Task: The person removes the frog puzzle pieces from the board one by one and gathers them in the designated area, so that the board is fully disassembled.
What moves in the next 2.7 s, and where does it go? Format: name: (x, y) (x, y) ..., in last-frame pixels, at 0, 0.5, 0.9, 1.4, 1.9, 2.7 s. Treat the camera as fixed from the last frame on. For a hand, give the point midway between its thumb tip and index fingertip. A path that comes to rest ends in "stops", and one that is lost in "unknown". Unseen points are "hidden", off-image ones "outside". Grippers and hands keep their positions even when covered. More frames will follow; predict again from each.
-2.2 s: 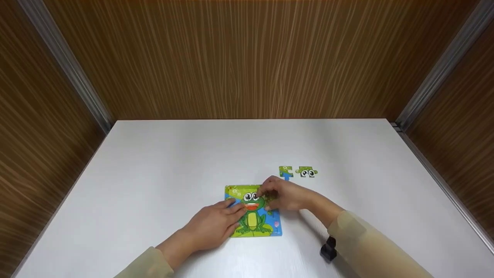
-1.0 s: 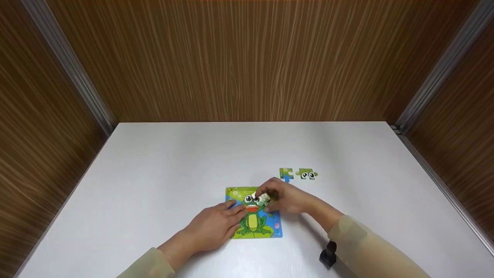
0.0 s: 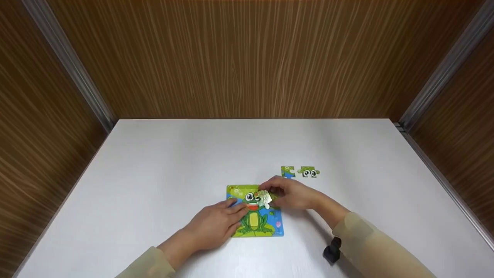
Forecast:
green corner puzzle piece with brown foliage: (264, 198) (263, 197) (264, 197) (264, 197) (262, 191) (300, 169)
right hand: (269, 194) (268, 195) (268, 195) (268, 194) (269, 186) (305, 167)

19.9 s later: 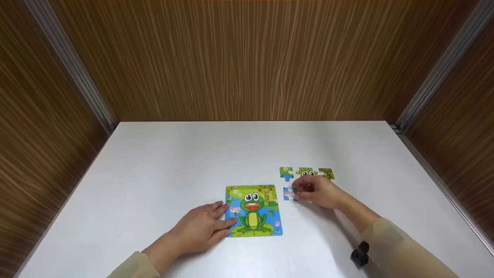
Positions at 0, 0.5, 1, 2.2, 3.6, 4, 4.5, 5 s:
right hand: (298, 191) (297, 193) (298, 185) (257, 206) stops

